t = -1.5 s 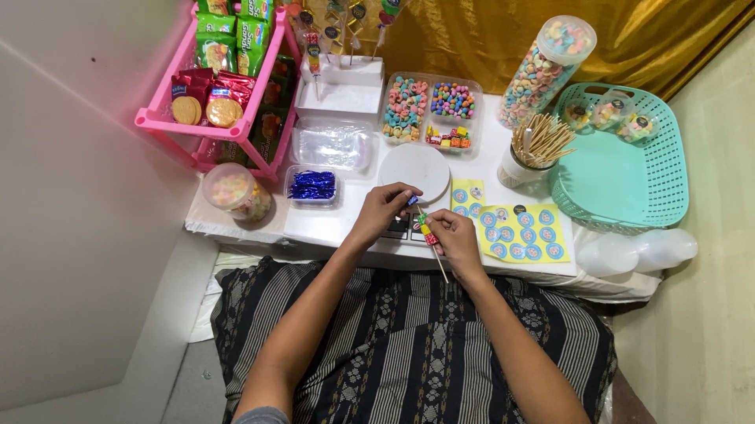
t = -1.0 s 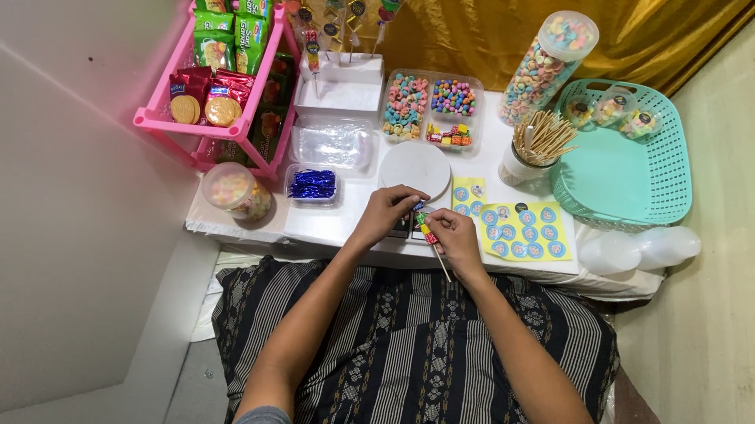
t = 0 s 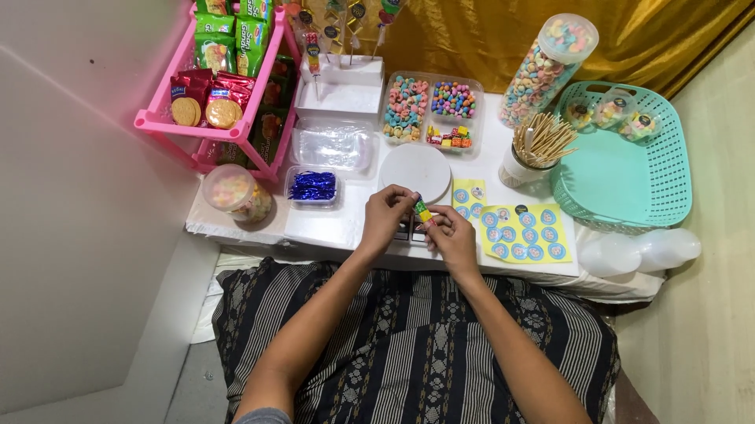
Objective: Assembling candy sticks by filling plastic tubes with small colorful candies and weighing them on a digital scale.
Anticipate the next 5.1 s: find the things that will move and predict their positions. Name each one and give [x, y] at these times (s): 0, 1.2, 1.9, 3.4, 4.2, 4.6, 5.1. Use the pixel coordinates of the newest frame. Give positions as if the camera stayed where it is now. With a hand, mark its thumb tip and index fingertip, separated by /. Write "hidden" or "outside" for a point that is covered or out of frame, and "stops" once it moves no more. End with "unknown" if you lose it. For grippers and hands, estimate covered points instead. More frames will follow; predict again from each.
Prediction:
wooden skewer with colorful candies: [428, 223] [429, 225] [430, 226] [427, 223] [428, 235] stops
blue wrapped candy: [416, 199] [416, 201] [419, 197] [414, 196] [427, 204] stops
left hand: [418, 198]/[416, 199] [417, 199]/[414, 200] [422, 206]/[418, 204] [417, 202]/[414, 202] [427, 212]/[424, 207] [427, 214]/[425, 210] [385, 169]/[387, 165]

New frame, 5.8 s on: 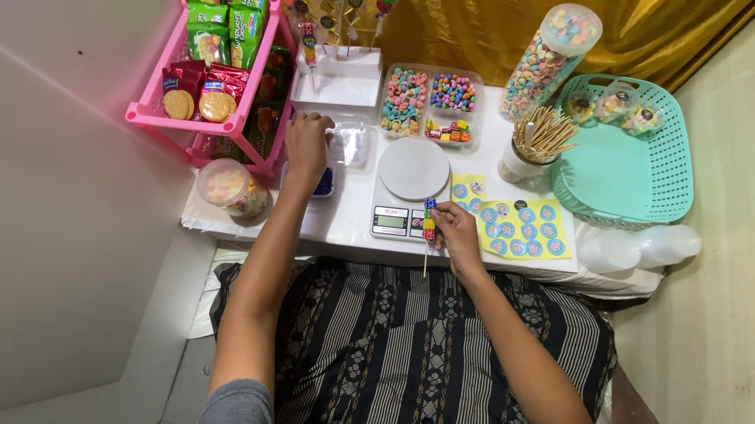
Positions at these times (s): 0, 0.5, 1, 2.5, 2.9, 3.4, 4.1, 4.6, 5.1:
wooden skewer with colorful candies: [428, 233] [428, 234] [427, 233] [436, 195] [430, 193] [428, 187] [424, 178] [424, 178] [429, 182]
blue wrapped candy: [429, 204] [429, 203] [427, 204] [425, 171] stops
clear plastic sleeve: [342, 141] [351, 151] [392, 179] [386, 186] [386, 181] [404, 198] stops
left hand: [330, 136]/[330, 133] [355, 120]/[348, 120] [386, 179]/[371, 166] [385, 194]/[373, 180] [379, 184]/[371, 172] [407, 194]/[407, 190] [399, 185]/[393, 200] [389, 177]/[395, 192] [391, 180]/[385, 188]
right hand: [433, 212]/[430, 211] [432, 212]/[428, 211] [431, 213]/[428, 211] [436, 178]/[435, 166] [428, 179]/[427, 173] [414, 194]/[419, 196] [410, 201]/[402, 193] [413, 202]/[415, 203] [412, 209]/[416, 213]

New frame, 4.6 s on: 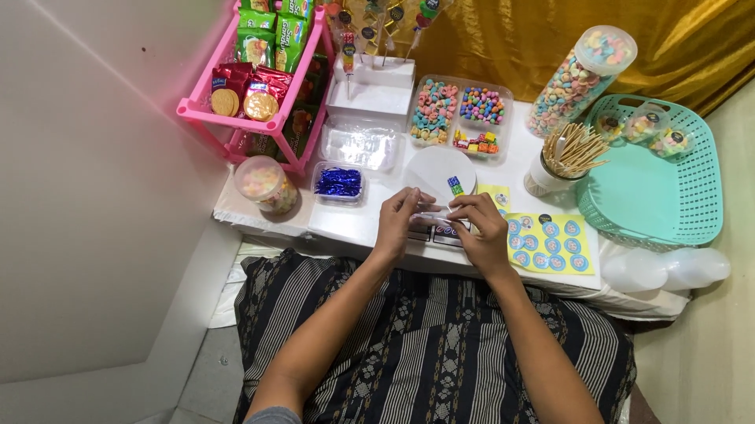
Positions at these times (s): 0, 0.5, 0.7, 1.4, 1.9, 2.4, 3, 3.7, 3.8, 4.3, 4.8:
wooden skewer with colorful candies: [458, 193] [462, 197] [462, 198] [463, 202] [465, 209] [463, 206] [462, 199] [464, 207] [467, 205] [460, 200] [465, 208]
clear plastic sleeve: [433, 214] [430, 211] [435, 208] [440, 204] [441, 210] [435, 206] [435, 211] [443, 228] [446, 230] [441, 222] [424, 200]
left hand: [421, 189]/[426, 204] [422, 193]/[415, 199] [427, 195]/[429, 191] [439, 213]/[432, 201] [437, 211]/[432, 206] [423, 195]/[429, 189] [425, 197]/[422, 199] [449, 247]/[453, 205] [449, 250]/[455, 210] [435, 237]/[431, 210] [420, 219]/[415, 195]
right hand: [444, 216]/[447, 216] [442, 222]/[446, 227] [447, 216]/[453, 221] [463, 211]/[460, 208] [477, 203]/[479, 210] [455, 214]/[451, 222] [451, 213]/[454, 208] [454, 214]/[455, 220] [453, 215]/[456, 220] [450, 223]/[455, 210] [462, 209]/[470, 190]

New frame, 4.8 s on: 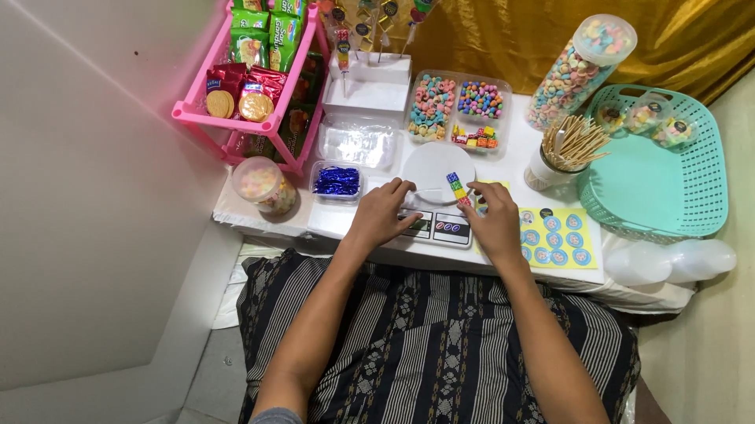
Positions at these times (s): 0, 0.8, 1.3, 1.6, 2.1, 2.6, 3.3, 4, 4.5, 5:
wooden skewer with colorful candies: [464, 203] [471, 201] [476, 197] [473, 199] [465, 200] [461, 199] [459, 196] [444, 198] [440, 202] [437, 198]
blue wrapped candy: [452, 178] [450, 183] [448, 187] [444, 192] [434, 196] [432, 194] [431, 189] [416, 193] [411, 200] [409, 194]
clear plastic sleeve: [422, 196] [419, 189] [421, 191] [423, 193] [429, 196] [438, 195] [428, 193] stops
left hand: [419, 215]/[413, 190] [409, 203]/[406, 178] [408, 207]/[408, 180] [410, 207]/[409, 180] [419, 208]/[422, 180] [435, 209]/[440, 179] [422, 205]/[422, 172] [425, 210]/[429, 185] [428, 211]/[430, 185] [430, 203]/[426, 170]
right hand: [460, 204]/[469, 184] [471, 209]/[476, 193] [474, 205]/[476, 190] [471, 206]/[470, 192] [464, 207]/[462, 192] [467, 208]/[464, 190] [493, 209]/[491, 201] [479, 204]/[474, 200] [475, 205]/[470, 203] [472, 205]/[468, 200]

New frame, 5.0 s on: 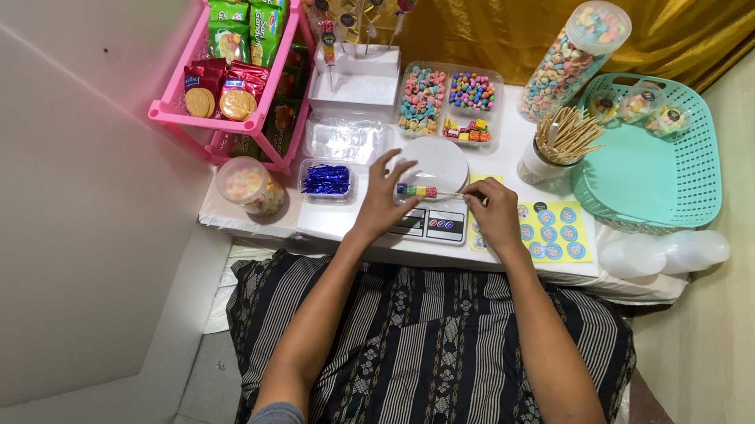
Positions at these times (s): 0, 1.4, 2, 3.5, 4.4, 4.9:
left hand: [423, 198]/[418, 163] [392, 187]/[386, 172] [401, 193]/[387, 170] [431, 208]/[443, 200] [438, 208]/[444, 208] [390, 194]/[379, 184]

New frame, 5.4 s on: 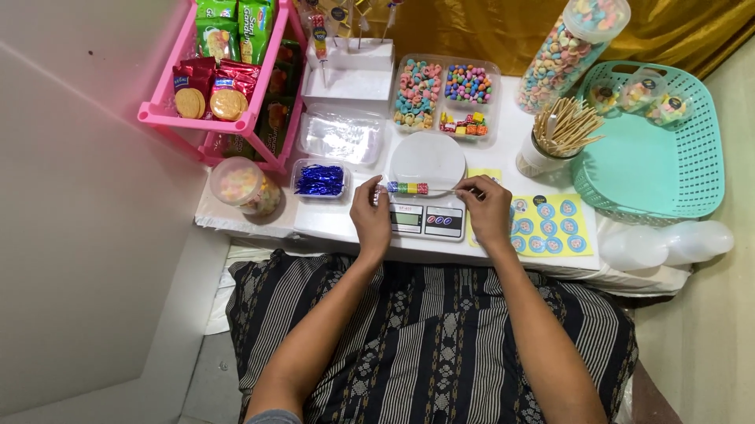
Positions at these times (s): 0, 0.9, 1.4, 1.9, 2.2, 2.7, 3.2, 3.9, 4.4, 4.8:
clear plastic sleeve: [415, 187] [419, 185] [421, 185] [426, 181] [428, 181] [430, 184] [431, 186] stops
left hand: [383, 191]/[381, 178] [396, 184]/[389, 173] [397, 184]/[384, 164] [425, 200]/[432, 188] [427, 200]/[436, 188] [428, 195]/[433, 190] [428, 195]/[432, 192] [430, 195]/[431, 190] [431, 196]/[434, 186] [427, 195]/[429, 193]
right hand: [456, 192]/[455, 189] [459, 190]/[459, 187] [449, 189]/[451, 179] [432, 206]/[435, 192] [435, 202]/[435, 195] [438, 195]/[438, 194] [440, 198]/[442, 198] [439, 193]/[440, 189] [442, 194]/[436, 184] [433, 199]/[433, 196]

